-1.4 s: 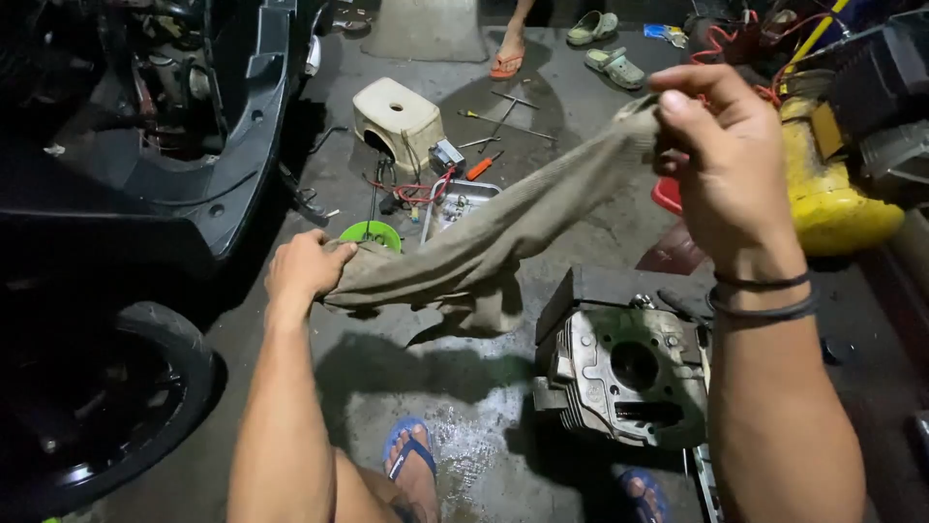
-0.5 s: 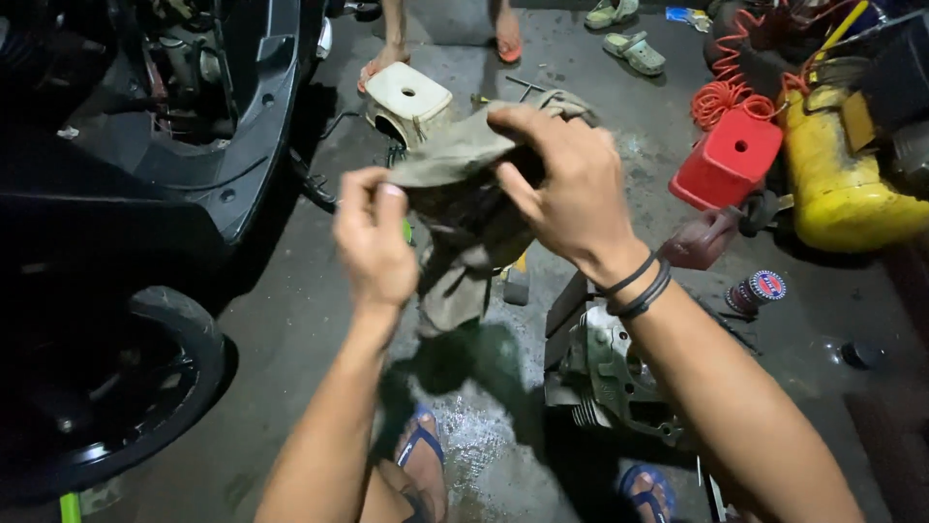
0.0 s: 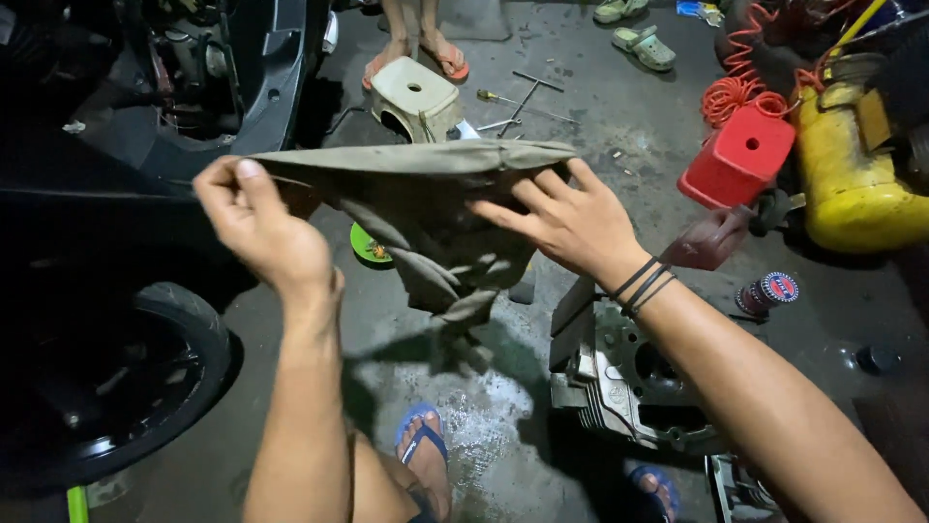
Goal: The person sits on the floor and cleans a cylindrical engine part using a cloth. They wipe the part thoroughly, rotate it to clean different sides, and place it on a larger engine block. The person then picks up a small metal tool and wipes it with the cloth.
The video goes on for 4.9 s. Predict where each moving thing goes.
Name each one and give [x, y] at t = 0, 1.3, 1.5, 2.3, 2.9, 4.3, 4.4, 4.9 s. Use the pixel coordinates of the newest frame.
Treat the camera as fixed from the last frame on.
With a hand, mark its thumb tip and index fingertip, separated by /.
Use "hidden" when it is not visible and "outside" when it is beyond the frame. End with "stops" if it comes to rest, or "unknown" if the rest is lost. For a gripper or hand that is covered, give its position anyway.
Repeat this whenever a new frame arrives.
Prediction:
grey cloth rag: [436, 218] [467, 239] [423, 245] [437, 275] [487, 274] [507, 244] [504, 255] [489, 380]
left hand: [250, 162]/[251, 159] [404, 219]/[403, 222] [363, 179]/[366, 204] [440, 221]/[451, 208] [426, 201]/[431, 191] [505, 220]/[492, 167] [499, 217]/[494, 171] [506, 262]/[503, 280]
right hand: [516, 200]/[479, 195] [499, 281]/[494, 274] [502, 281]/[491, 272] [467, 264]/[489, 216] [518, 181]/[473, 176] [507, 208]/[506, 152] [517, 212]/[518, 148] [504, 304]/[490, 252]

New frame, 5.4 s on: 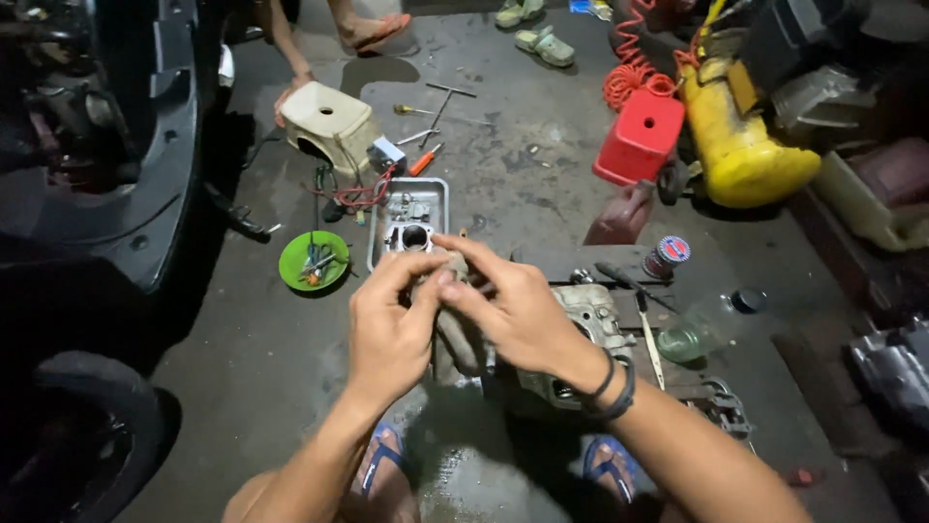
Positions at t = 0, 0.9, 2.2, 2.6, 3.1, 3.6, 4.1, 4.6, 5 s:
grey cloth rag: [454, 327] [657, 367] [553, 424] [568, 422] [577, 426] [532, 447] [547, 466] [536, 438] [534, 454]
cylindrical metal camshaft: [581, 276] [581, 276] [574, 306] [587, 289] [508, 359] [460, 439] [465, 434] [476, 454] [484, 459]
left hand: [446, 275]/[449, 266] [636, 398]/[628, 369] [554, 312]/[575, 300] [569, 293]/[574, 275] [497, 377]/[499, 329] [466, 427]/[482, 414] [453, 427]/[467, 407] [472, 447]/[487, 421] [479, 450]/[492, 426]
right hand: [445, 293]/[438, 242] [697, 344]/[708, 319] [554, 445]/[557, 405] [577, 443]/[559, 407] [606, 416]/[606, 381] [535, 441]/[519, 408] [546, 465]/[535, 436] [532, 458]/[518, 437] [533, 452]/[523, 435]

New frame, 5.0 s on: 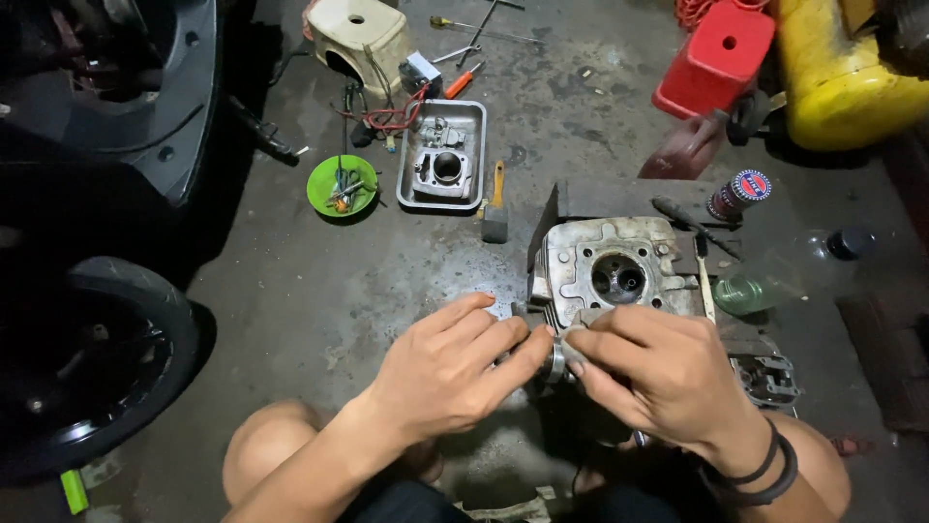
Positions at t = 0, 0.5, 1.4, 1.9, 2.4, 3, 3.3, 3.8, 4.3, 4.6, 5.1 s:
grey cloth rag: [584, 363] [589, 404] [595, 398] [599, 401] [590, 382] [587, 385] [600, 369] [577, 353] [579, 375] [578, 369] [570, 358]
cylindrical metal camshaft: [533, 357] [532, 330] [545, 326] [537, 319] [529, 303] [525, 334] [561, 380] [518, 306] [530, 315] [530, 314] [531, 285]
left hand: [525, 351]/[542, 327] [514, 327]/[535, 301] [528, 329]/[548, 299] [516, 320]/[540, 288] [524, 318]/[541, 297] [546, 338]/[554, 336] [553, 365]/[562, 373] [534, 325]/[523, 306] [539, 334]/[521, 291] [543, 330]/[528, 290] [521, 295]/[529, 298]
right hand: [581, 362]/[572, 343] [568, 353]/[568, 336] [582, 334]/[581, 321] [574, 345]/[571, 328] [576, 345]/[576, 328] [582, 329]/[576, 313] [582, 310]/[576, 297] [588, 305]/[612, 289] [579, 308]/[583, 294] [582, 308]/[603, 295] [587, 292]/[597, 290]

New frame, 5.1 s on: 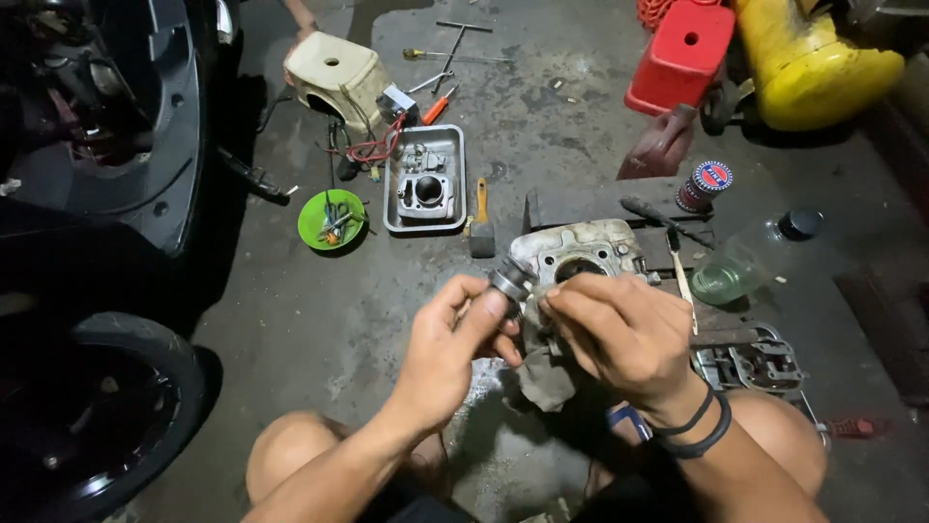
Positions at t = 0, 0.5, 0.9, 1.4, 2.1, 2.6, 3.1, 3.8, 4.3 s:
grey cloth rag: [541, 360] [537, 366] [519, 338] [521, 351] [509, 358] [507, 361] [501, 355] [519, 358] [528, 351]
cylindrical metal camshaft: [502, 293] [492, 276] [500, 285] [490, 281] [485, 283] [490, 281] [494, 285] [486, 274] [499, 302]
left hand: [492, 304]/[503, 306] [475, 301]/[491, 276] [479, 313]/[492, 289] [473, 310]/[485, 289] [465, 303]/[471, 284] [472, 297]/[480, 283] [474, 309]/[487, 278] [476, 295]/[482, 266] [520, 321]/[508, 286]
right hand: [553, 295]/[560, 292] [530, 300]/[531, 288] [508, 301]/[517, 295] [526, 281]/[539, 275] [501, 302]/[513, 293] [506, 299]/[508, 295] [507, 309]/[506, 302] [527, 279]/[528, 277] [534, 286]/[543, 274]

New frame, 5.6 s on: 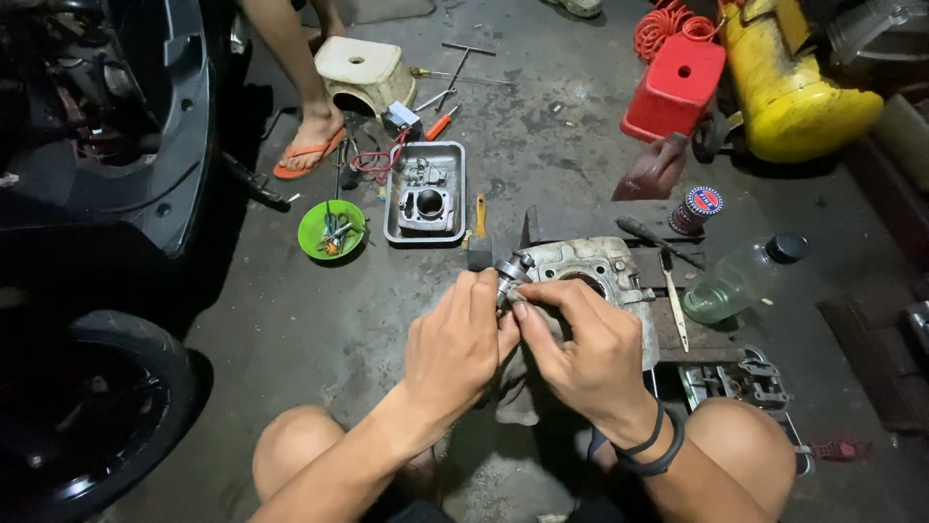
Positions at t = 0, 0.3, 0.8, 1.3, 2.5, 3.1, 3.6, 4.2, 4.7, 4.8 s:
grey cloth rag: [520, 370] [521, 370] [520, 374] [524, 370] [512, 366] [516, 364] [529, 378] [524, 376] [518, 391] [516, 383]
cylindrical metal camshaft: [507, 283] [507, 282] [511, 283] [496, 281] [488, 274] [487, 273] [503, 305] [490, 311] stops
left hand: [511, 312]/[491, 268] [513, 307]/[494, 269] [515, 308]/[492, 269] [506, 302]/[485, 261] [486, 282]/[490, 260] [488, 290]/[454, 223] [527, 324]/[507, 280] [506, 318]/[489, 278] [503, 322]/[481, 294] [501, 320]/[480, 289]
right hand: [524, 313]/[530, 290] [530, 300]/[536, 295] [536, 303]/[540, 301] [537, 293]/[541, 288] [522, 303]/[518, 297] [527, 311]/[525, 289] [560, 287]/[556, 284] [536, 311]/[535, 296] [523, 321]/[521, 297] [526, 319]/[525, 298]

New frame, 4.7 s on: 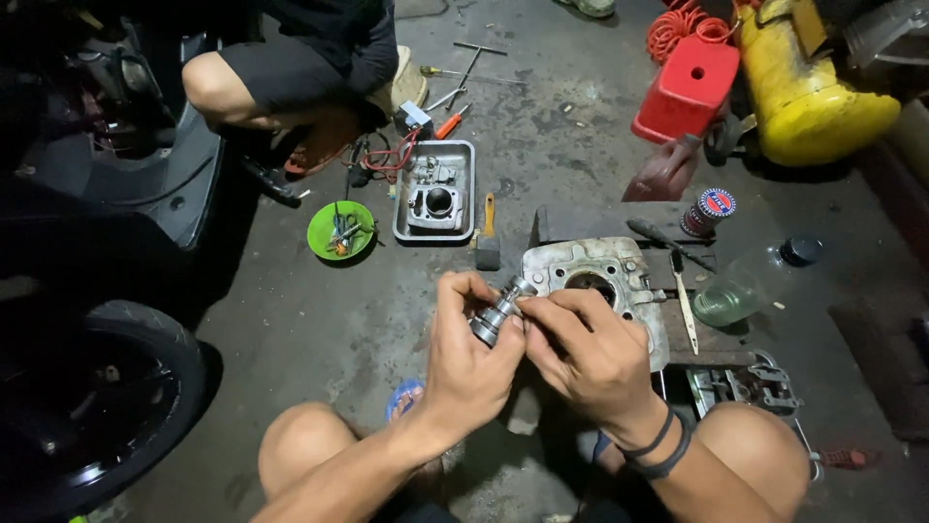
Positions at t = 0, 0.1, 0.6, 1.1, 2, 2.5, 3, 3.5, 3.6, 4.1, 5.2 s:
grey cloth rag: [525, 392] [523, 385] [521, 376] [511, 361] [528, 372] [528, 372] [536, 360] [551, 352] [548, 355] [542, 357] [529, 365]
left hand: [511, 324]/[489, 296] [509, 322]/[488, 291] [497, 318]/[478, 283] [478, 304]/[459, 284] [497, 328]/[479, 293] [497, 327]/[479, 294] [483, 305]/[475, 286] [513, 331]/[500, 287] [501, 316]/[501, 282] [474, 305]/[493, 283] [481, 314]/[510, 306]
right hand: [531, 323]/[530, 299] [534, 321]/[534, 300] [541, 320]/[535, 303] [528, 318]/[516, 311] [536, 332]/[538, 311] [533, 332]/[538, 310] [572, 302]/[563, 289] [579, 303]/[577, 283] [581, 304]/[579, 285] [563, 305]/[558, 286] [552, 312]/[542, 302]

